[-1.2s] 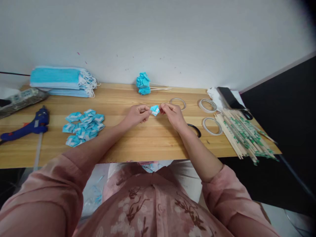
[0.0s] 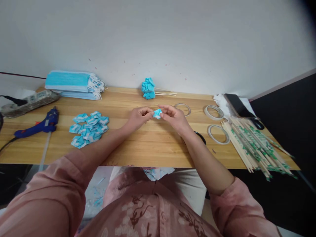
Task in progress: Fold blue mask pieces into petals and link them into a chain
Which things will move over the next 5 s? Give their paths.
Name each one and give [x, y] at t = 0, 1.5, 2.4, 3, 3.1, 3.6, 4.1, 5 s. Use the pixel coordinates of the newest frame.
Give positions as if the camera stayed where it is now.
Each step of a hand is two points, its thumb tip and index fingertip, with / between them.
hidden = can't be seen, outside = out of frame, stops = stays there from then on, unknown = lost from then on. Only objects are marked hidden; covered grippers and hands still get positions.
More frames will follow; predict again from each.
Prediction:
right hand: [159, 115]/[157, 107] [159, 113]/[158, 104] [159, 112]/[158, 105] [161, 112]/[159, 104] [164, 109]/[163, 105] [159, 114]/[160, 115] [158, 114]/[162, 111] [157, 115]/[155, 118]

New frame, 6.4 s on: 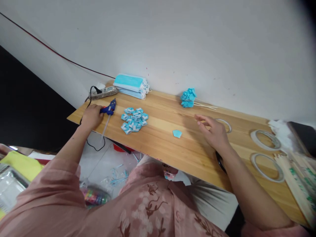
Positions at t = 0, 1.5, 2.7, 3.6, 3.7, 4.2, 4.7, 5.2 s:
blue hot glue gun: [108, 109] outside [279, 159] outside outside [291, 179] [276, 173] [276, 173]
white tape roll: [267, 167] [267, 167] [267, 167] [265, 166] [264, 166] [255, 152] [251, 150] [251, 150]
left hand: [103, 113]/[104, 109] [223, 173]/[229, 174] [238, 186]/[253, 178] [260, 175]/[261, 176] [261, 171]/[258, 172] [245, 155]/[249, 154] [193, 180]/[197, 178] [171, 156]/[171, 158]
right hand: [197, 123]/[194, 117] outside [291, 169]/[254, 153] outside/[300, 201] [312, 204]/[296, 201] [293, 181]/[277, 181] [266, 195]/[262, 181] [228, 139]/[224, 128]

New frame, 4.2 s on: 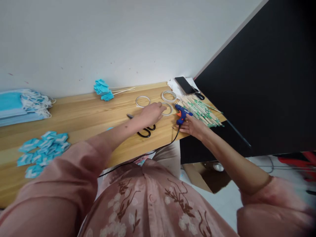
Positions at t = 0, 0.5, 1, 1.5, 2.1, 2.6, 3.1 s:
black scissors: [143, 130] [143, 130] [143, 130] [143, 130] [139, 120] [143, 111] [147, 111]
left hand: [161, 115]/[163, 112] [130, 164]/[136, 159] [112, 157]/[116, 157] [111, 157]/[113, 161] [114, 133]/[119, 129] unknown
right hand: [185, 114]/[180, 119] [175, 133]/[172, 126] [150, 109]/[145, 102] [145, 107]/[140, 101] [145, 124]/[142, 115] [138, 117]/[133, 108] [98, 149]/[81, 128]

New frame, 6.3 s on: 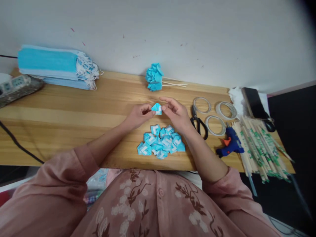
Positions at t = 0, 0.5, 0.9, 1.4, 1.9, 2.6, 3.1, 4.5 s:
folded blue mask petal: [157, 109] [156, 112] [157, 116] [155, 110] [154, 112] [154, 112] [154, 113] [159, 115]
left hand: [157, 113]/[151, 115] [159, 115]/[150, 118] [159, 118]/[148, 121] [159, 112]/[152, 115] [156, 114]/[152, 115] [156, 115]/[152, 115] [156, 115]/[151, 116] [163, 119]/[155, 119]
right hand: [160, 108]/[158, 100] [158, 109]/[157, 102] [159, 109]/[156, 102] [157, 112]/[156, 99] [180, 109]/[178, 98] [238, 148]/[249, 135] [245, 154]/[246, 145] [254, 149]/[254, 143]

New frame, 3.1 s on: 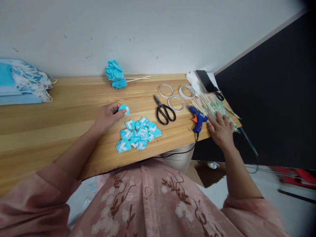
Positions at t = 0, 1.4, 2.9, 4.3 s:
pile of wrapped chopsticks: [213, 110] [214, 110] [219, 113] [212, 100]
right hand: [209, 123]/[209, 116] [213, 117]/[213, 113] [199, 104]/[196, 100] [173, 93]/[172, 92]

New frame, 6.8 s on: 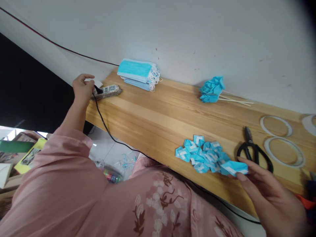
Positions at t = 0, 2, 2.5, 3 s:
white tissue sheet: [95, 83] [135, 70] [227, 85] outside
left hand: [93, 82]/[93, 78] [127, 55]/[123, 52] [234, 59]/[237, 57] outside

